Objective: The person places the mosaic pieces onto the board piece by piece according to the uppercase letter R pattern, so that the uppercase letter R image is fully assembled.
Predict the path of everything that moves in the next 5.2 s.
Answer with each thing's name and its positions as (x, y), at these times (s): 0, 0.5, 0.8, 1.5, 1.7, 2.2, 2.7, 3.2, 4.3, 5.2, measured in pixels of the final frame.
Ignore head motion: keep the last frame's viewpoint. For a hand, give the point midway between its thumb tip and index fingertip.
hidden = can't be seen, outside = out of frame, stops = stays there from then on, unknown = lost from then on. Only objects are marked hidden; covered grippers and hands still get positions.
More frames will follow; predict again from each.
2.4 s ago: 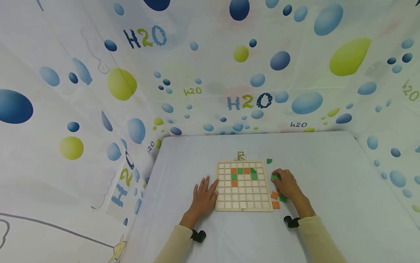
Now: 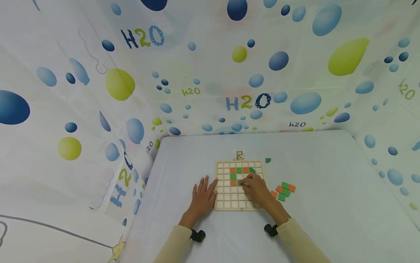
orange square tile: (280, 189) (279, 188) (278, 188) (275, 179) (276, 178) (274, 176) (265, 174) (248, 182) stops
right hand: (237, 186) (265, 182) (274, 184) (268, 181) (269, 179) (268, 176) (259, 173) (242, 182) (241, 185) (262, 160)

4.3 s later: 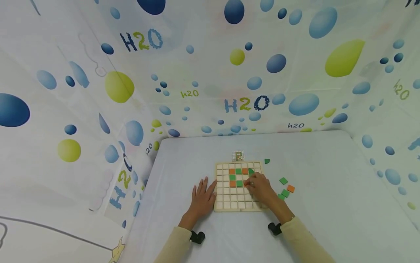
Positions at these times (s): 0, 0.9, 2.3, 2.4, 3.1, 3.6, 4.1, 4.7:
green quarter-circle tile: (267, 161) (267, 161) (261, 179) (259, 180) (253, 182) stops
right hand: (240, 186) (261, 161) (254, 179) (252, 181) (247, 186) (248, 184) (248, 184) (256, 180)

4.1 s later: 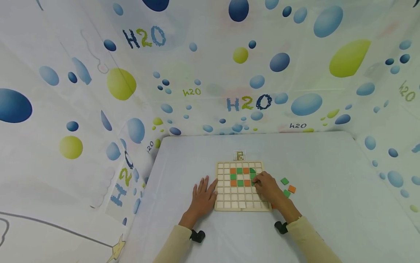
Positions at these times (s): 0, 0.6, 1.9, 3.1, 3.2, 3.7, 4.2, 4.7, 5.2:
green square tile: (285, 181) (285, 181) (281, 180) (250, 184) (247, 185) (236, 188) stops
right hand: (249, 184) (257, 180) (275, 180) (243, 185) (240, 186) (229, 190) (228, 192) (237, 192) (267, 189)

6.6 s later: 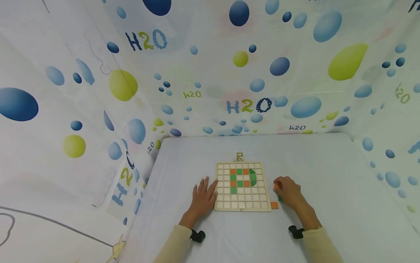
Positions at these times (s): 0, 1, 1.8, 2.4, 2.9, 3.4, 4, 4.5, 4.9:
orange square tile: (276, 186) (273, 186) (260, 182) (241, 189) stops
right hand: (269, 188) (267, 185) (254, 183) (235, 192) (235, 193) (235, 194) (249, 191) (284, 185) (285, 185)

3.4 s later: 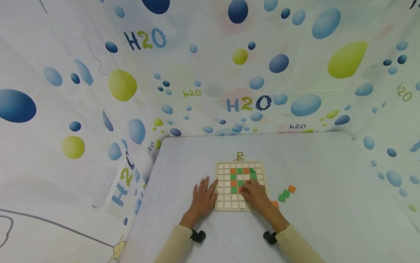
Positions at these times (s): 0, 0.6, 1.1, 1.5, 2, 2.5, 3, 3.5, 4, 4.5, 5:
orange square tile: (291, 189) (291, 189) (291, 188) (291, 186) (291, 185) (289, 182) (276, 181) (256, 187) (239, 196) (234, 196) (235, 197)
right hand: (236, 194) (249, 190) (284, 184) (286, 184) (287, 185) (283, 182) (270, 181) (249, 187) (233, 196) (229, 199) (229, 199)

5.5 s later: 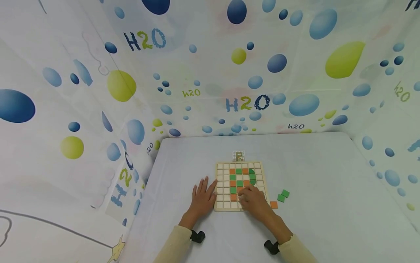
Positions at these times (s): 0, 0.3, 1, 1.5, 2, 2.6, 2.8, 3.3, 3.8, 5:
green square tile: (285, 194) (285, 194) (287, 188) (286, 188) (282, 187) (257, 191) (251, 195) stops
right hand: (235, 198) (255, 191) (284, 188) (280, 188) (276, 187) (251, 192) (244, 196) (242, 200) (246, 201) (273, 195)

